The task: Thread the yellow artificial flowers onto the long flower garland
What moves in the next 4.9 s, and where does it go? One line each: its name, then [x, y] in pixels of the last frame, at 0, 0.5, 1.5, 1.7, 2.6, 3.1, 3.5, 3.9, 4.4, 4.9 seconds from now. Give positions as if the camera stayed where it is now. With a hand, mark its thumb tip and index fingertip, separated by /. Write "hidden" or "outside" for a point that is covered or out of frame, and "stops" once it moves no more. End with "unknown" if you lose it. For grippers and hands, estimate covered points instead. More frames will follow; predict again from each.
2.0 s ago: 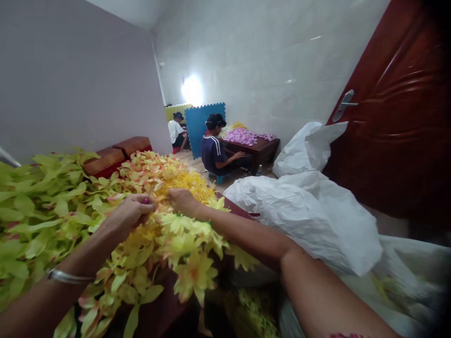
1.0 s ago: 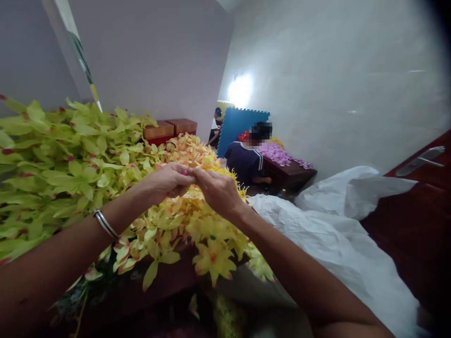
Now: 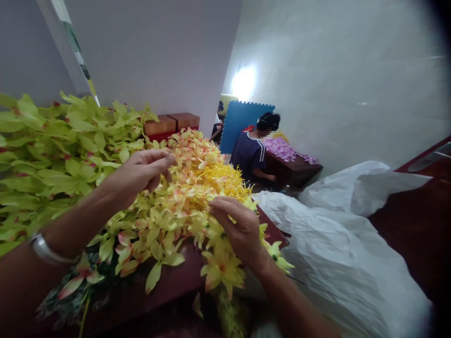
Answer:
thin wire stem: hidden [162, 251] [144, 262] [142, 263] [142, 266] [139, 264] [138, 266] [133, 264] [100, 248] [66, 231]
yellow plastic stamen: [197, 206] [179, 227] [156, 238] [150, 243] [149, 249] [148, 249] [147, 251] [141, 255] hidden hidden
left hand: [177, 161]/[178, 167] [157, 280]/[166, 274] [144, 273]/[157, 277] [145, 273]/[157, 275] [143, 276]/[152, 279] [143, 271]/[146, 289] [143, 271]/[154, 263] [142, 266]/[148, 245] [132, 259]/[130, 243] [76, 244]/[72, 241]
right hand: [214, 212]/[208, 207] [181, 229]/[183, 222] [165, 234]/[163, 234] [161, 238]/[158, 238] [158, 241]/[155, 242] [156, 244]/[154, 242] [151, 248]/[151, 243] [146, 252]/[146, 247] [124, 274]/[114, 275] [175, 246]/[161, 240]

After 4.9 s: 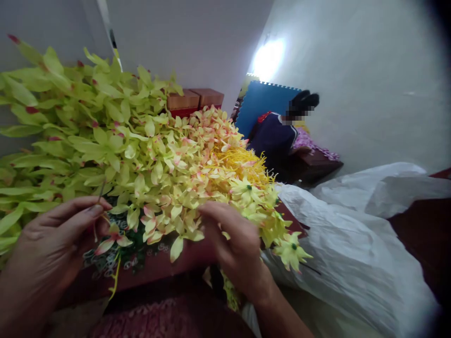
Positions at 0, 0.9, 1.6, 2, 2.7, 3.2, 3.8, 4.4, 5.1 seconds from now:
thin wire stem: [100, 195] hidden [174, 211] hidden hidden hidden [132, 188] [121, 183] [128, 191]
small pink-tipped petal layer: hidden [204, 179] [191, 195] [175, 207] [163, 220] [149, 214] [133, 208] [121, 209] [129, 209]
right hand: [208, 221]/[196, 214] [205, 179]/[203, 180] [195, 194]/[196, 199] [190, 212]/[182, 218] [171, 239]/[161, 216] [177, 228]/[166, 210] [182, 228]/[180, 234] [153, 217]/[150, 219] [175, 191]/[171, 190]

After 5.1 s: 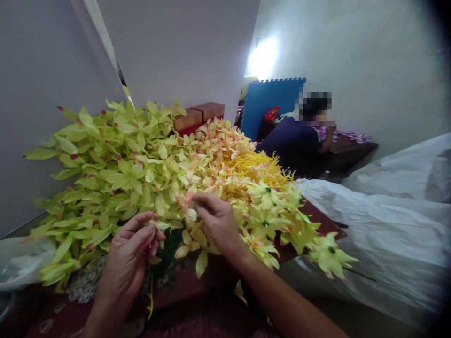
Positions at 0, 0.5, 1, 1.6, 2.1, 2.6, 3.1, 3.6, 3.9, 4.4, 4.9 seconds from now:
thin wire stem: [153, 212] [164, 207] [175, 201] hidden hidden hidden hidden hidden hidden hidden hidden
small pink-tipped petal layer: [156, 228] [167, 210] [170, 221] [167, 225] [163, 232] hidden hidden hidden hidden hidden hidden
small pink and yellow petal layer: [186, 204] [185, 202] [210, 188] [186, 214] [179, 232] [180, 233] [177, 235] [174, 232] [174, 234] [171, 234] [169, 229]
left hand: [160, 223]/[156, 217] [184, 207]/[174, 194] [174, 205]/[174, 201] [178, 227]/[177, 214] [178, 233]/[168, 208] [180, 237]/[170, 211] [180, 235]/[171, 212] [178, 232]/[171, 212] [181, 233]/[174, 213] [182, 234]/[170, 211] [167, 227]/[166, 204]
right hand: [194, 206]/[190, 206] [187, 205]/[188, 208] [211, 195]/[210, 195] [198, 213]/[193, 215] [201, 225]/[194, 217] [195, 237]/[184, 232] [196, 235]/[182, 227] [186, 239]/[176, 226] [184, 244]/[174, 228] [178, 248]/[168, 232] [203, 234]/[197, 214]

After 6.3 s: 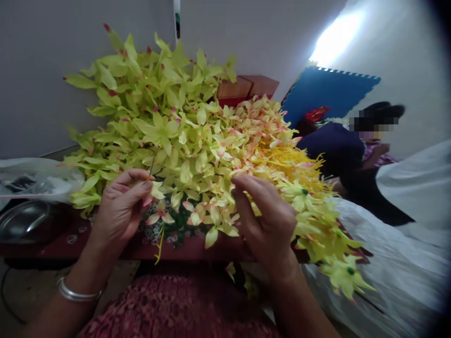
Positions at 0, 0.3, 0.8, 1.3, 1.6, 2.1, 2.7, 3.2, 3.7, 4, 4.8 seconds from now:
thin wire stem: [151, 167] [138, 162] [150, 164] [151, 163] [172, 169] hidden hidden hidden hidden hidden [203, 195]
small pink and yellow petal layer: [151, 192] [141, 189] [150, 191] [152, 188] [169, 188] [175, 203] [189, 212] [185, 217] hidden hidden hidden
large yellow-green petal layer: hidden hidden hidden [192, 168] [202, 178] [209, 174] [203, 180] [191, 201] [182, 213] [183, 217] [184, 205]
left hand: [156, 185]/[148, 178] [145, 184]/[138, 175] [152, 187]/[147, 178] [157, 183]/[149, 174] [179, 184]/[170, 168] [181, 196]/[178, 189] [198, 208]/[194, 200] [193, 205]/[187, 193] [192, 216]/[181, 188] [193, 221]/[184, 190] [196, 212]/[185, 184]
right hand: [232, 197]/[223, 185] [184, 208]/[178, 209] [182, 197]/[179, 199] [200, 170]/[204, 176] [209, 175]/[212, 184] [221, 175]/[224, 178] [217, 187]/[218, 187] [209, 207]/[206, 206] [206, 228]/[195, 231] [205, 232]/[194, 237] [199, 220]/[188, 202]

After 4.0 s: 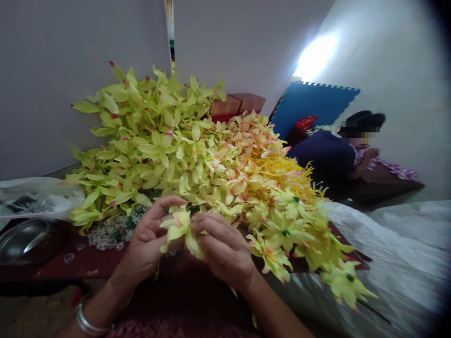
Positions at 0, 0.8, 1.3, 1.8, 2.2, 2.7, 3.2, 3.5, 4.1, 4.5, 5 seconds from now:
large yellow-green petal layer: [181, 230] [182, 218] [180, 216] [181, 216] [186, 214] [184, 208] [183, 210] [183, 210] [174, 223] [107, 239] [100, 247]
left hand: [191, 233]/[182, 204] [194, 224]/[183, 198] [196, 225]/[175, 184] [194, 223]/[183, 185] [193, 217]/[191, 189] [195, 214]/[191, 189] [186, 208]/[180, 196] [184, 208]/[180, 199] [176, 219]/[171, 213] [121, 245]/[112, 236] [115, 248]/[109, 239]
right hand: [203, 244]/[192, 249] [197, 232]/[185, 215] [193, 228]/[186, 216] [192, 229]/[182, 218] [196, 223]/[184, 214] [194, 218]/[185, 213] [194, 229]/[189, 209] [208, 220]/[200, 206] [212, 238]/[205, 227] [194, 258]/[178, 257] [170, 294]/[155, 289]

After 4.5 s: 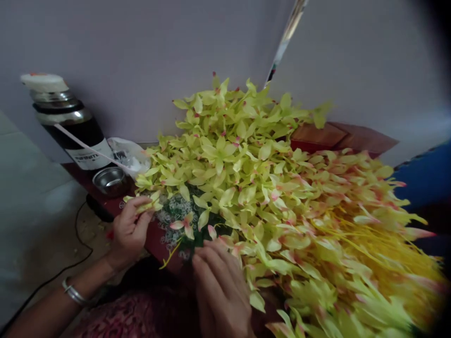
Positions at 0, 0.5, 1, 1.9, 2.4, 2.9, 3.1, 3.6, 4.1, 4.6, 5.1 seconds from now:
large yellow-green petal layer: [149, 203] [143, 205] [134, 202] [124, 221] [122, 211] [117, 213] [124, 208] [146, 202] [140, 204] [138, 201] [139, 199]
small red-tipped petal piece: [184, 224] [184, 224] [184, 224] [182, 227] [187, 242] [186, 245] [185, 246] hidden hidden hidden hidden
left hand: [155, 214]/[153, 203] [150, 213]/[150, 203] [141, 209]/[139, 200] [123, 225]/[127, 212] [124, 216]/[125, 207] [121, 218]/[121, 209] [128, 214]/[129, 205] [148, 209]/[148, 198] [142, 210]/[143, 199] [139, 208]/[139, 195] [139, 207]/[137, 193]
right hand: [206, 274]/[192, 261] [169, 287]/[160, 271] [157, 266]/[158, 246] [195, 244]/[181, 230] [182, 242]/[173, 226] [152, 236]/[150, 225] [150, 258]/[142, 259] [164, 259]/[152, 250] [175, 203]/[171, 200] [175, 202]/[175, 210] [179, 218]/[178, 220]

